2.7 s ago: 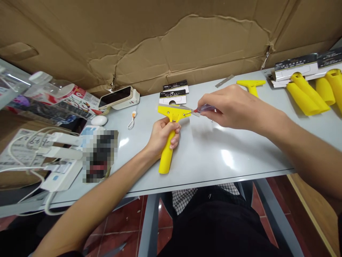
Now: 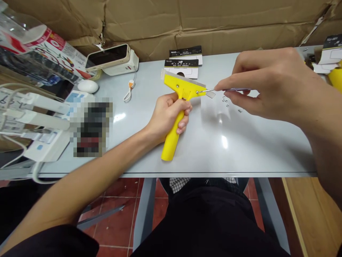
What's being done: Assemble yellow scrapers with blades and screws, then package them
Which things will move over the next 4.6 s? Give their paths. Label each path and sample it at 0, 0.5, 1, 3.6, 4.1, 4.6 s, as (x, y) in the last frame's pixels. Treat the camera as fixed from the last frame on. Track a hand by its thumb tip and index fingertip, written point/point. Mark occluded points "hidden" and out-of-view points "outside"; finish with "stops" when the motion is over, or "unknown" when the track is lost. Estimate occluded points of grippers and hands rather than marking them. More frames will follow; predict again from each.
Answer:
screwdriver with clear purple handle: (230, 90) (229, 92) (228, 93) hidden hidden (232, 80)

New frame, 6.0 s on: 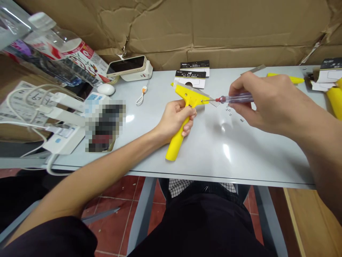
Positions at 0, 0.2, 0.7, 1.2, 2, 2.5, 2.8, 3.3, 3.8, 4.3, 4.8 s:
right hand: (233, 102)/(228, 95) (230, 100)/(230, 98) (233, 98)/(233, 94) (234, 97)/(225, 98) (230, 106)/(222, 99) (232, 108)/(226, 96) (233, 100)/(228, 94) (233, 101)/(227, 94) (232, 100)/(227, 93) (228, 101)/(223, 101) (228, 102)/(222, 102)

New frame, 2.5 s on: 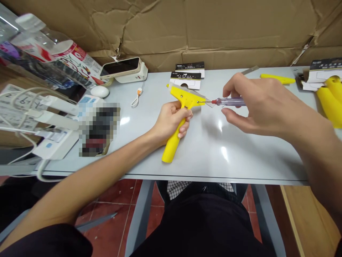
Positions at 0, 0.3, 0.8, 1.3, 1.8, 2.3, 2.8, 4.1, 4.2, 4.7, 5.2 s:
screwdriver with clear purple handle: (222, 102) (223, 97) (222, 97) (222, 97) (221, 101) (220, 102) (221, 108) (241, 95) (241, 95) (238, 94) (238, 94)
left hand: (195, 114)/(186, 112) (195, 114)/(186, 113) (195, 114)/(186, 113) (194, 114)/(186, 115) (195, 115)/(187, 115) (195, 115)/(187, 116) (195, 112)/(188, 112) (184, 93)/(187, 105) (185, 94)/(188, 104) (195, 100)/(190, 99) (197, 104)/(189, 96)
right hand: (227, 108)/(221, 96) (228, 100)/(223, 94) (227, 101)/(222, 94) (227, 101)/(222, 93) (223, 102)/(218, 101) (223, 102)/(218, 103) (222, 111)/(215, 107) (240, 102)/(246, 95) (241, 101)/(246, 95) (230, 93)/(227, 95) (238, 99)/(232, 102)

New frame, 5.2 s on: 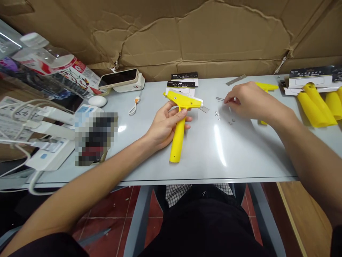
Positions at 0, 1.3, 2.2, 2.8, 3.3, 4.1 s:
yellow scraper with blade: (181, 122) (185, 129) stops
small metal nut: hidden hidden (209, 108) (203, 116) (202, 117) (204, 114)
left hand: (192, 110)/(184, 104) (201, 126)/(195, 115) (202, 128)/(195, 115) (202, 123)/(195, 113) (203, 126)/(195, 114) (199, 123)/(194, 113)
right hand: (229, 104)/(224, 107) (220, 112)/(216, 114) (204, 110)/(209, 112) (206, 115)/(204, 119) (205, 115)/(203, 120) (207, 113)/(205, 117)

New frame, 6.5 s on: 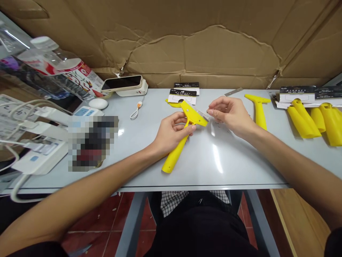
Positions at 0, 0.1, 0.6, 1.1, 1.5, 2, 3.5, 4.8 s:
small metal nut: (207, 111) (207, 112) (201, 120) (200, 122) (201, 122) hidden hidden hidden
left hand: (198, 129)/(192, 118) (198, 128)/(192, 118) (201, 129)/(194, 119) (200, 130)/(193, 120) (199, 131)/(194, 121) (200, 131)/(194, 120) (191, 136)/(198, 118) (193, 123)/(195, 112)
right hand: (203, 115)/(210, 110) (204, 113)/(210, 109) (204, 121)/(204, 121) (204, 123)/(203, 121) (206, 121)/(205, 122) (199, 123)/(207, 116) (201, 118)/(206, 114) (237, 129)/(234, 130)

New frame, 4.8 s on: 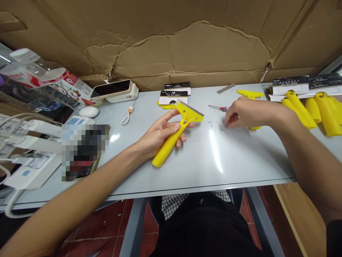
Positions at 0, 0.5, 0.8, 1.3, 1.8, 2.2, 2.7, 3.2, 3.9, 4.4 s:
yellow scraper with blade: (177, 131) (169, 123) (167, 123) (168, 123) (169, 124) (176, 130) (188, 142) stops
small metal screw: (222, 130) (222, 130) (222, 130) (223, 130) (222, 129) (214, 120) (196, 120) (194, 122) stops
left hand: (184, 125)/(186, 112) (173, 113)/(171, 105) (170, 112)/(167, 105) (172, 113)/(167, 105) (174, 115)/(170, 107) (181, 121)/(177, 112) (193, 133)/(192, 125) stops
right hand: (232, 127)/(228, 127) (240, 112)/(239, 115) (232, 126)/(227, 127) (227, 131)/(228, 131) (227, 130)/(228, 134) (217, 122)/(216, 124) (197, 122)/(196, 121) (194, 125)/(194, 124) (193, 124)/(194, 125) (193, 124)/(196, 123)

